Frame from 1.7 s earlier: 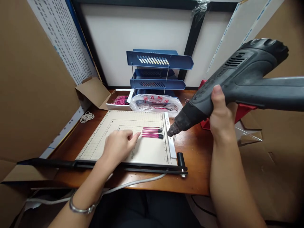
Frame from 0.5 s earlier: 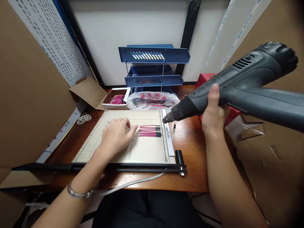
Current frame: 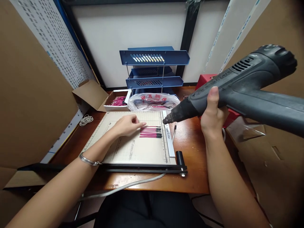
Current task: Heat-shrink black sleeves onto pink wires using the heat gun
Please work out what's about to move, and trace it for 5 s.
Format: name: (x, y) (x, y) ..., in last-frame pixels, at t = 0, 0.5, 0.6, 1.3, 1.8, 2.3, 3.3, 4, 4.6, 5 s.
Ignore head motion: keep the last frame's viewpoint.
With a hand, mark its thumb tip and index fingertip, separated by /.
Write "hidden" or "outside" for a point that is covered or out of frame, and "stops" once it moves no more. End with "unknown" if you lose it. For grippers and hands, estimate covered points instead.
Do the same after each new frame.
black and grey heat gun: (239, 84) (239, 85) (238, 85) (235, 83) (234, 85) (238, 81) (184, 104) (195, 108) stops
left hand: (147, 124)/(136, 126) (147, 125)/(132, 127) (147, 128)/(131, 129) (144, 134)/(126, 136) (118, 139)/(103, 151) (146, 138)/(144, 125) unknown
right hand: (213, 92)/(212, 85) (215, 93)/(213, 84) (215, 92)/(211, 84) (216, 90)/(213, 81) (214, 92)/(212, 84) (210, 87)/(209, 83) (202, 97)/(184, 103) (203, 110)/(193, 99) (199, 117)/(188, 106) (191, 109)/(177, 123)

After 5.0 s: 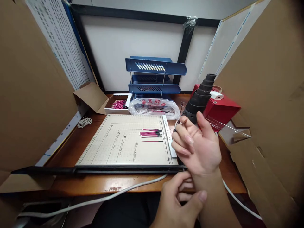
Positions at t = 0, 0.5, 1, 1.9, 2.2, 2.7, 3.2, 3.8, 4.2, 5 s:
bunch of pink wires with black sleeves: (151, 134) (151, 134) (153, 132) (153, 133) (153, 133) (153, 129) stops
left hand: (210, 194)/(202, 179) (157, 122)/(153, 128) (157, 129)/(149, 128) (156, 142)/(149, 132) (152, 140)/(150, 133) (149, 130)/(148, 130) (150, 129)/(148, 130) (152, 129)/(148, 129) (152, 127)/(147, 128) (151, 129)/(147, 128)
right hand: (196, 111)/(186, 122) (168, 94)/(165, 104) (158, 118)/(161, 115) (159, 117)/(162, 118) (155, 120)/(158, 122) (157, 118)/(160, 122) (154, 120)/(157, 124) (153, 120)/(155, 125) stops

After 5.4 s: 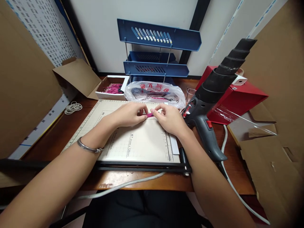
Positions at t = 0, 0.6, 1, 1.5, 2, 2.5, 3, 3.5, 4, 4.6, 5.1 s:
bunch of pink wires with black sleeves: (150, 115) (150, 115) (151, 115) (149, 114) (149, 115) (150, 115) (155, 109) (155, 105) (152, 115) (154, 119) (156, 124)
left hand: (147, 117)/(146, 116) (149, 116)/(146, 116) (150, 116)/(146, 117) (148, 108)/(142, 115) (146, 111)/(145, 110) (145, 119)/(143, 117) (152, 114)/(149, 118) (155, 108)/(151, 115) (149, 109)/(144, 114) (149, 119)/(143, 123) (157, 124)/(151, 126)
right hand: (152, 111)/(153, 114) (151, 111)/(153, 115) (152, 108)/(157, 114) (157, 101)/(160, 111) (155, 101)/(159, 112) (162, 96)/(165, 106) (162, 98)/(166, 108) (159, 107)/(159, 111) (160, 116)/(159, 117) (162, 112)/(156, 106) (161, 118)/(159, 113)

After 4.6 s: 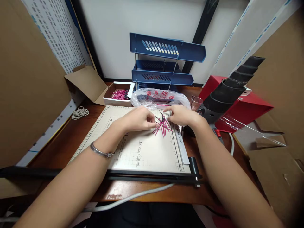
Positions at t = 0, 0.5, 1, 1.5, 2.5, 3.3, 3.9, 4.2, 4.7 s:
bunch of pink wires with black sleeves: (162, 125) (163, 131) (161, 130) (160, 125) (150, 120) hidden hidden hidden hidden
left hand: (158, 126)/(151, 129) (166, 131)/(159, 133) (164, 129)/(157, 126) (162, 130)/(154, 129) (141, 119)/(141, 122) (110, 82)/(107, 84) (121, 91)/(115, 94) (116, 90)/(109, 92) (161, 101)/(160, 104)
right hand: (170, 119)/(163, 112) (169, 125)/(166, 119) (172, 121)/(170, 120) (168, 128)/(169, 128) (169, 127)/(170, 128) (169, 123)/(170, 125) (169, 122)/(171, 125) (169, 122)/(170, 124) (166, 125)/(168, 127)

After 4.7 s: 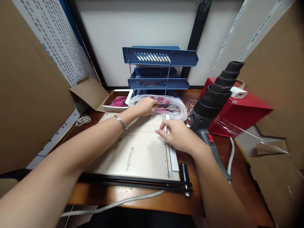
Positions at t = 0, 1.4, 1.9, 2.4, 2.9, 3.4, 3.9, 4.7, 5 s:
small bunch of pink wires with black sleeves: hidden hidden hidden hidden hidden hidden (163, 105) (157, 121) (155, 123)
left hand: (157, 107)/(156, 109) (123, 105)/(118, 106) (123, 105)/(120, 108) (148, 100)/(146, 102) (163, 112)/(164, 111) (162, 109)/(165, 110) (160, 108)/(163, 107) (154, 122)/(159, 123) (152, 124)/(158, 124)

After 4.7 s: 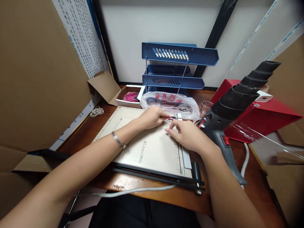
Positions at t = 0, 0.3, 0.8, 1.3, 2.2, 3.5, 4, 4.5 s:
small bunch of pink wires with black sleeves: (169, 118) (167, 120) (165, 122) (165, 123) (162, 120) (166, 124) stops
left hand: (166, 119)/(171, 120) (164, 120)/(170, 121) (161, 122)/(164, 122) (162, 122)/(165, 122) (157, 117)/(160, 116) (162, 125)/(164, 125) stops
right hand: (167, 130)/(169, 132) (168, 129)/(170, 131) (168, 129)/(170, 125) (170, 125)/(169, 128) (180, 115)/(180, 120) (174, 124)/(172, 128) (164, 128)/(167, 133) (169, 130)/(170, 130)

